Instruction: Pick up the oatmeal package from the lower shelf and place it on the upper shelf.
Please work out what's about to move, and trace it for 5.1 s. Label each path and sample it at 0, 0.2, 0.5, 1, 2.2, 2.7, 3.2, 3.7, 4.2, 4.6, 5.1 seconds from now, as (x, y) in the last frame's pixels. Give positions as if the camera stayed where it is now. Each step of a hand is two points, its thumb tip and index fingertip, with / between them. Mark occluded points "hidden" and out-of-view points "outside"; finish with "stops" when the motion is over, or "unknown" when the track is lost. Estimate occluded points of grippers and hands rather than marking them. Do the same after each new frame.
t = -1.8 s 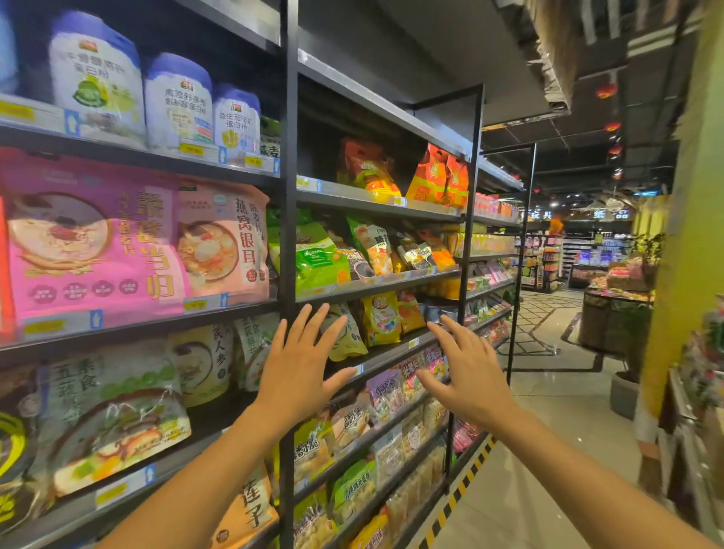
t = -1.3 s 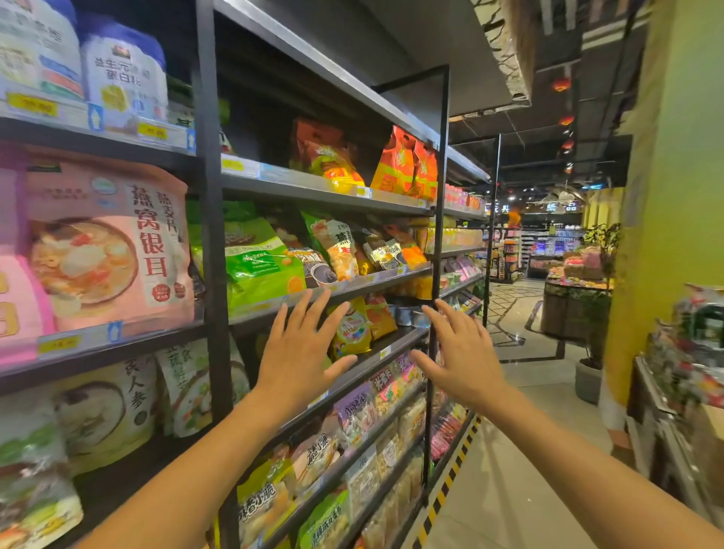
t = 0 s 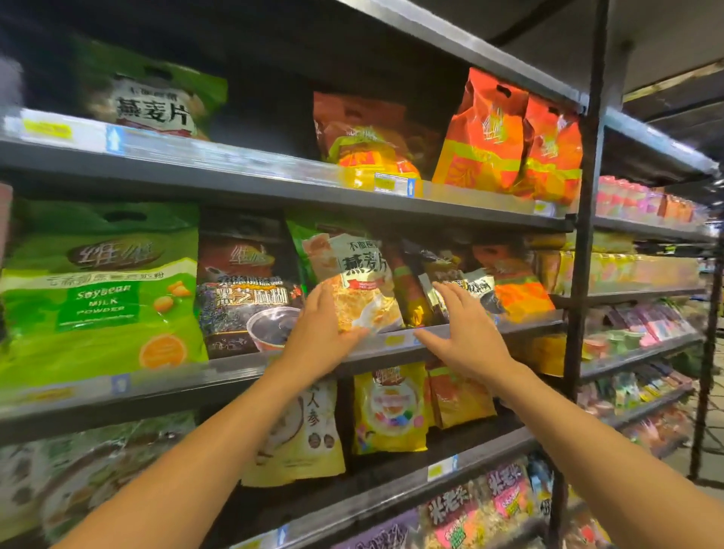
green and cream oatmeal bag: (351, 277) (353, 279) (346, 282) (339, 281) (366, 276) (373, 284) (318, 286) (200, 190) (162, 83) (159, 51) (153, 67)
left hand: (369, 330)/(336, 282) (382, 320)/(341, 291) (361, 322)/(343, 320) (355, 334)/(340, 323) (370, 283)/(351, 277) (372, 295)/(344, 284) (289, 315)/(265, 295) (100, 205)/(79, 178) (69, 67)/(60, 68) (86, 32)/(83, 40) (97, 76)/(78, 58)
right hand: (415, 328)/(435, 282) (404, 316)/(425, 272) (398, 310)/(410, 269) (383, 311)/(385, 290) (410, 280)/(404, 266) (419, 290)/(415, 271) (373, 301)/(372, 265) (253, 206)/(271, 168) (195, 93)/(216, 80) (181, 53)/(202, 55) (170, 99)/(189, 76)

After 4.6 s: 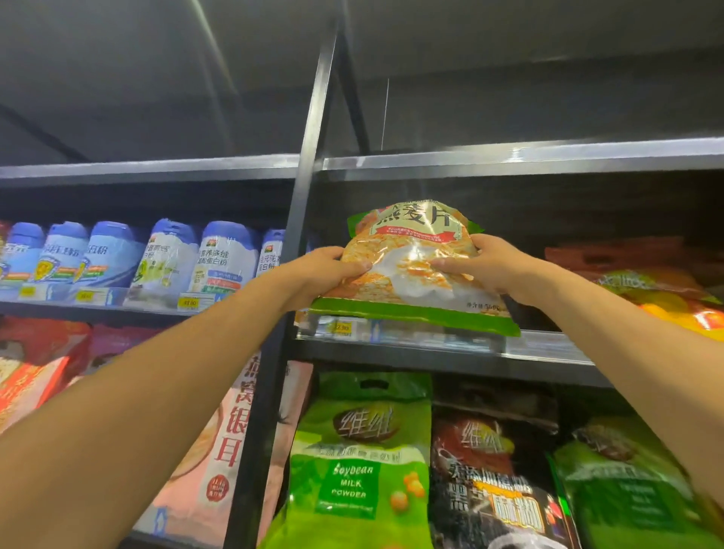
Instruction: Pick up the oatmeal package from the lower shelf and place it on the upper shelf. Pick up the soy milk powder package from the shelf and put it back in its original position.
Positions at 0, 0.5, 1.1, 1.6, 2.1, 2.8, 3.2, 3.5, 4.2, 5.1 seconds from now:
green and cream oatmeal bag: (412, 263) (406, 268) (403, 281) stops
left hand: (369, 266)/(366, 269) (370, 284)/(361, 274) (372, 320)/(356, 306) (372, 317)/(354, 308) (377, 298)/(362, 261) (344, 390)/(327, 315) (353, 486)/(329, 389) (354, 521)/(326, 426) (322, 532)/(291, 482) (343, 530)/(319, 479)
right hand: (429, 263)/(443, 256) (416, 291)/(430, 269) (414, 319)/(425, 298) (412, 318)/(427, 299) (426, 289)/(444, 260) (521, 388)/(520, 319) (632, 495)/(611, 394) (594, 546)/(579, 444) (416, 463)/(450, 409) (393, 458)/(410, 444)

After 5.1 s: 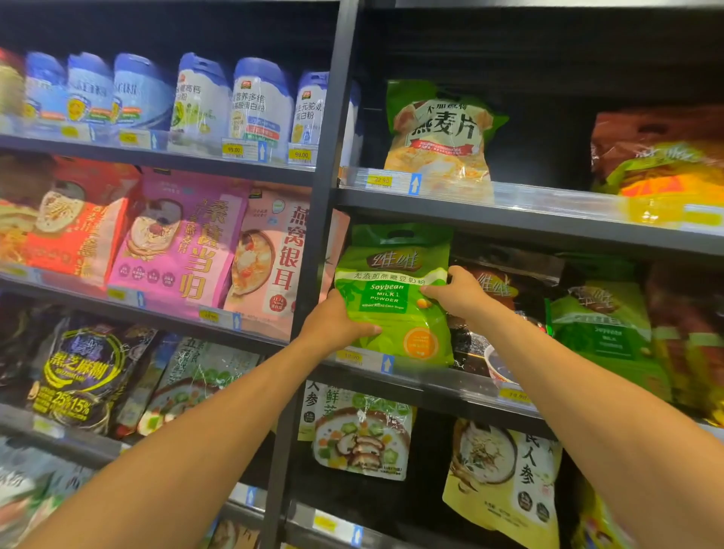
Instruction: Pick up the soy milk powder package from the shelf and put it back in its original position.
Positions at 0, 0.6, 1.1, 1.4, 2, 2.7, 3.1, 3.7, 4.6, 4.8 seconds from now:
green soy milk powder bag: (393, 294) (407, 288) (412, 309) (438, 328) (556, 421) outside outside (697, 349) (660, 346) (656, 347)
left hand: (381, 329)/(360, 299) (383, 299)/(357, 269) (372, 315)/(368, 323) (399, 363)/(389, 346) (562, 524)/(474, 432) outside/(660, 548) outside/(687, 480) (694, 371)/(632, 348) (651, 397)/(633, 375) (646, 396)/(616, 373)
right hand: (420, 288)/(434, 281) (445, 270)/(446, 276) (469, 291)/(465, 291) (504, 308)/(502, 303) (693, 451)/(675, 432) outside outside outside (723, 416)/(712, 361) (711, 412)/(711, 363)

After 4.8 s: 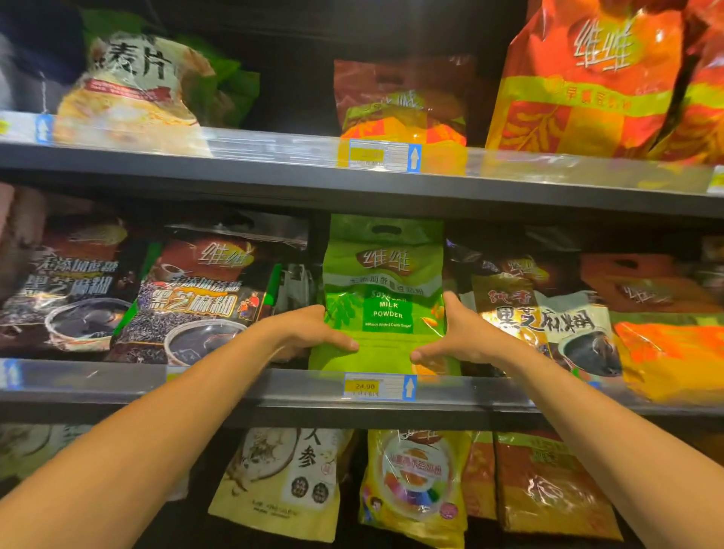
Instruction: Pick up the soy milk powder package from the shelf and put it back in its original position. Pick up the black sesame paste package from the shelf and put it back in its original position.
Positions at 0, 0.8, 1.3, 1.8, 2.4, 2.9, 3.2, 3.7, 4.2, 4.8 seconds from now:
black sesame paste bag with green edges: (201, 294) (201, 294) (201, 294) (201, 294) (206, 294) (200, 293) (171, 299) (71, 290) (71, 275) (84, 286)
left hand: (359, 353)/(354, 334) (357, 334)/(324, 306) (315, 312)/(307, 281) (168, 314)/(113, 269) (151, 344)/(122, 337) (134, 304)/(108, 293) (89, 328)/(56, 304) outside outside (8, 334)/outside
right hand: (412, 358)/(427, 308) (401, 351)/(431, 319) (389, 319)/(419, 280) (267, 295)/(304, 253) (208, 322)/(255, 305) (210, 281)/(252, 278) (182, 297)/(227, 286) (83, 294)/(126, 287) (64, 275)/(130, 256) (70, 325)/(123, 288)

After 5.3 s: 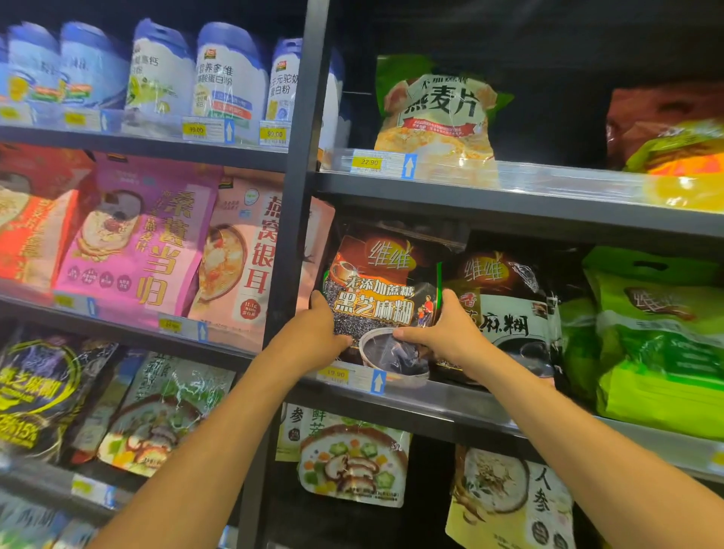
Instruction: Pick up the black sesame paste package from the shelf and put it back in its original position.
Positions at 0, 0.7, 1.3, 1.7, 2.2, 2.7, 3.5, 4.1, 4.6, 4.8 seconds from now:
left hand: (350, 337)/(323, 292) (350, 336)/(319, 281) (386, 351)/(358, 287) (559, 451)/(520, 356) outside outside outside outside outside outside
right hand: (397, 334)/(423, 305) (390, 338)/(423, 311) (441, 339)/(467, 307) (628, 468)/(647, 389) outside outside outside outside outside outside

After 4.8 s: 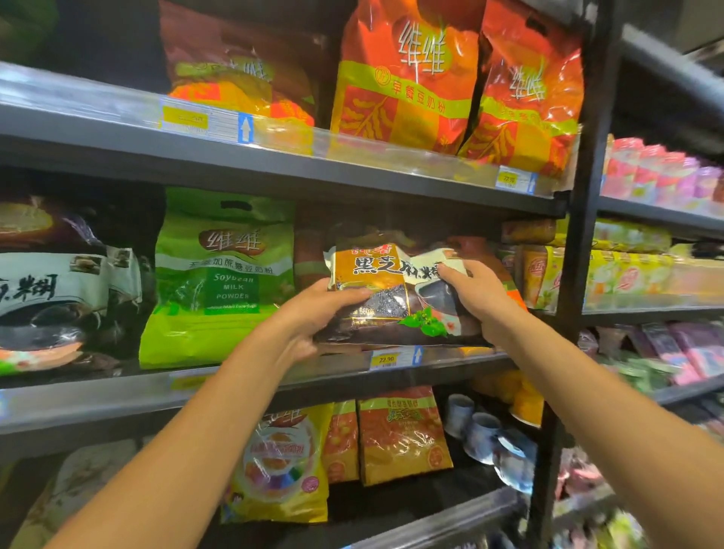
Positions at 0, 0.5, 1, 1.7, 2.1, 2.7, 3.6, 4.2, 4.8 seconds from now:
black sesame paste bag with gold label: (398, 288) (429, 314) (451, 464) outside outside outside (36, 299) (63, 286) (64, 292)
left hand: (374, 294)/(365, 288) (415, 339)/(410, 345) outside outside unknown
right hand: (440, 264)/(441, 268) (498, 289)/(486, 296) (574, 507)/(549, 514) outside outside outside outside (13, 259)/(72, 287) outside/(18, 324)

